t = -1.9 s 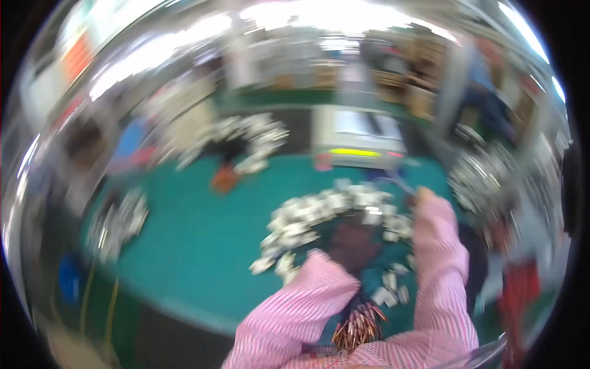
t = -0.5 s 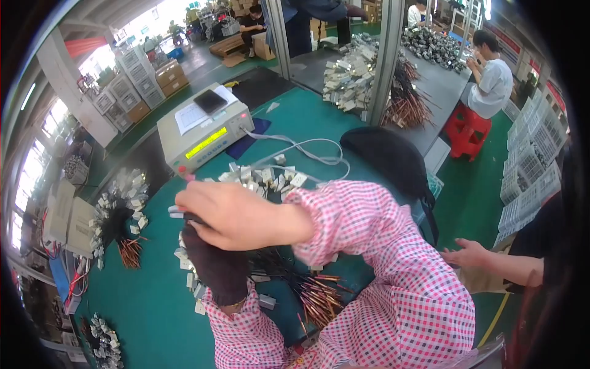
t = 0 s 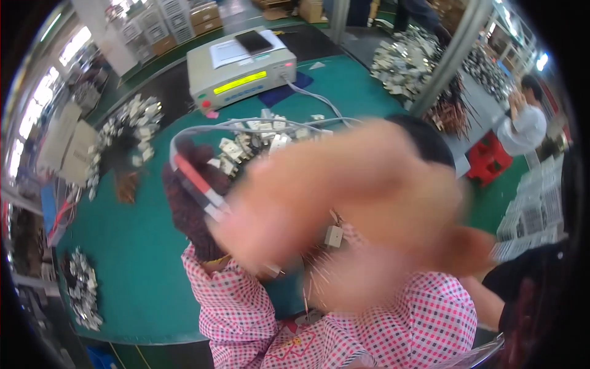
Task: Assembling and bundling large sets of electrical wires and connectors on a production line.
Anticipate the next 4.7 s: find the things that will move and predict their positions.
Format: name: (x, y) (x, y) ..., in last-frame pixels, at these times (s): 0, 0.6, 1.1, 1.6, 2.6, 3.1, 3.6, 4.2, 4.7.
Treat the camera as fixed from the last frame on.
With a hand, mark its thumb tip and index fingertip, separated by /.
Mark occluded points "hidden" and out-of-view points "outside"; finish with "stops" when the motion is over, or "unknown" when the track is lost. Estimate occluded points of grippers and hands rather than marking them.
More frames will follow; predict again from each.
red and black test clips with grey leads: (195, 183) (214, 167) (238, 190) (245, 120) (249, 134) (273, 148) (253, 156) (266, 154) (262, 164)
left hand: (168, 165)/(191, 144) (178, 150)/(201, 129) (211, 189)/(209, 160) (223, 141)/(236, 128) (231, 168)/(228, 135) (305, 189)/(292, 158) (230, 161)/(223, 143) (240, 159)/(231, 139) (258, 163)/(258, 141)
right hand: (389, 285)/(344, 273) (498, 290)/(504, 295) (246, 209)/(247, 180) (256, 150)/(263, 136) (263, 158)/(258, 143) (265, 169)/(256, 157) (264, 173)/(251, 158) (282, 166)/(264, 161) (269, 176)/(258, 160)

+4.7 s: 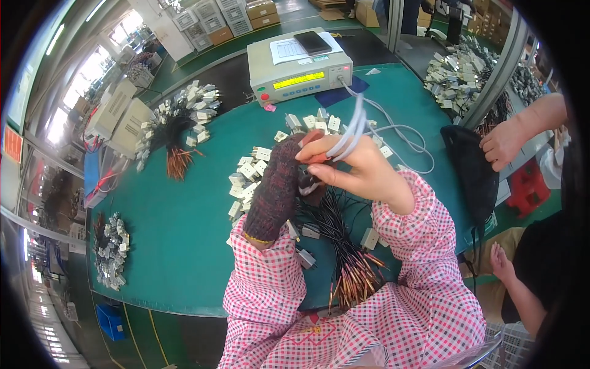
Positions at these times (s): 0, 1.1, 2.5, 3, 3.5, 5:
red and black test clips with grey leads: (312, 159) (292, 144) (338, 194) (335, 175) (335, 194) hidden
left hand: (308, 157)/(310, 136) (277, 147)/(270, 122) (344, 197)/(332, 177) (319, 255)/(319, 223) (354, 270)/(370, 240) (418, 247)/(445, 218)
right hand: (317, 171)/(308, 154) (295, 170)/(288, 153) (335, 198)/(327, 198) (337, 183)/(324, 175) (318, 209)/(325, 205) unknown

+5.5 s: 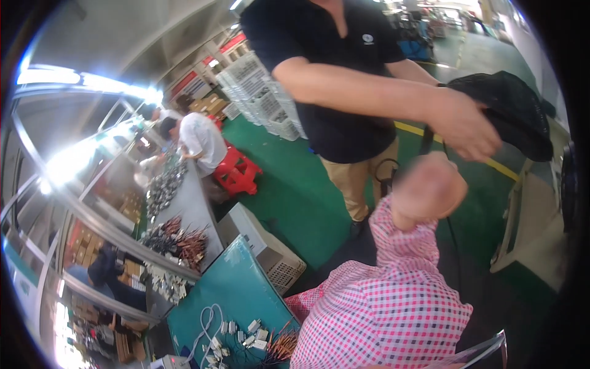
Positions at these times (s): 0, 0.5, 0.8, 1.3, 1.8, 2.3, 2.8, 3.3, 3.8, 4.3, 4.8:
red and black test clips with grey leads: hidden hidden hidden (244, 368) (250, 368) (242, 356) (266, 363) outside (240, 366) (227, 311) (241, 288)
bundle of black wires with white connectors: (240, 351) (240, 351) (240, 351) (240, 351) (240, 351) (240, 351) (240, 351) outside outside outside outside
left hand: (213, 307)/(211, 290) (219, 295)/(224, 282) (220, 299)/(228, 287) outside outside (253, 355)/(242, 355) outside/(268, 362) outside outside (273, 368)/outside outside
right hand: (440, 169)/(441, 155) (332, 246)/(337, 241) (307, 286)/(310, 276) (231, 354)/(226, 353) outside/(241, 365) (233, 355)/(243, 358) (269, 361)/(261, 362) (232, 363)/outside (232, 355)/(238, 364) (224, 302)/(222, 312) (238, 282)/(241, 286)

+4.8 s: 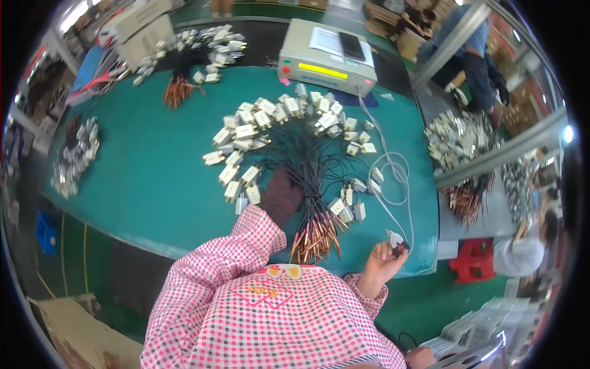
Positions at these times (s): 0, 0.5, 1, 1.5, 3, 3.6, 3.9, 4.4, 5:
red and black test clips with grey leads: (397, 244) (418, 249) (377, 240) (289, 212) (336, 214) (360, 244) (377, 253) (298, 86) (268, 128)
left hand: (300, 185)/(288, 171) (291, 208)/(287, 187) (281, 237)/(274, 220) (264, 224)/(269, 219) (318, 201)/(324, 179) (282, 209)/(285, 190) (247, 222)/(249, 205) (278, 206)/(275, 175) (245, 195)/(254, 179)
right hand: (405, 246)/(399, 247) (429, 247)/(423, 241) (394, 234)/(383, 233) (279, 223)/(279, 209) (323, 223)/(329, 218) (356, 249)/(358, 245) (377, 252)/(380, 244) (294, 89)/(304, 79) (262, 147)/(262, 128)

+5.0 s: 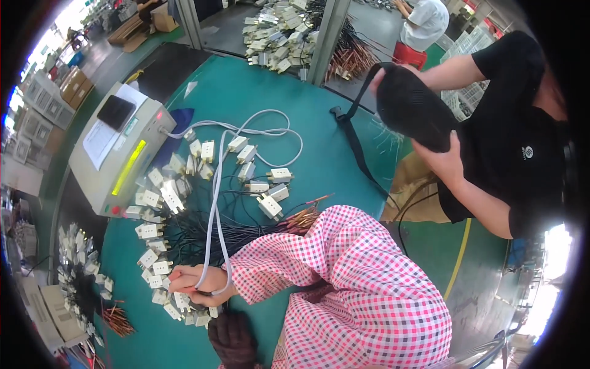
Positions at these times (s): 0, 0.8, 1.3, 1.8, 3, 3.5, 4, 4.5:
red and black test clips with grey leads: (177, 280) (228, 291) (239, 278) (277, 285) (272, 293) (261, 278) (262, 279) (295, 296)
white connector on black wire: hidden hidden (265, 327) (268, 328) (278, 324) (278, 304) (292, 312) (292, 312)
white connector on black wire: hidden hidden (238, 322) (238, 322) (238, 322) (238, 322) (259, 320) (281, 318)
left hand: (238, 313)/(226, 300) (245, 301)/(224, 295) (264, 319)/(245, 316) (251, 316)/(252, 294) (259, 314)/(255, 288) (288, 289)/(273, 281) (256, 316)/(231, 314) (282, 304)/(261, 300)
right hand: (196, 290)/(176, 291) (230, 299)/(218, 296) (243, 286)/(231, 283) (280, 283)/(265, 285) (279, 293)/(272, 299) (264, 272)/(251, 276) (265, 278)/(264, 282) (301, 291)/(283, 297)

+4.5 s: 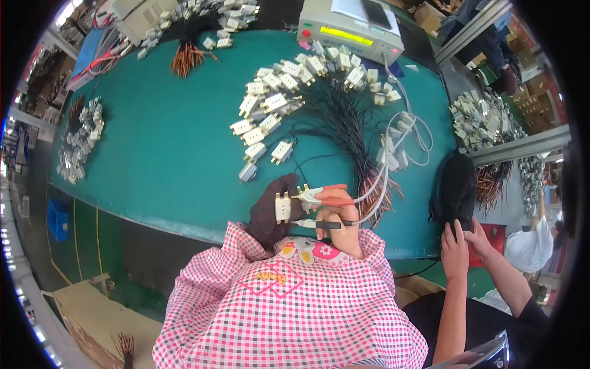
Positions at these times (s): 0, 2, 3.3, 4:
red and black test clips with grey leads: (323, 208) hidden (443, 127) (379, 157)
white connector on black wire: (283, 208) (307, 196) stops
white connector on black wire: (282, 151) hidden hidden (297, 154)
left hand: (297, 204)/(295, 182) (296, 164)/(293, 145) (295, 161)/(289, 144) (288, 148)/(302, 150)

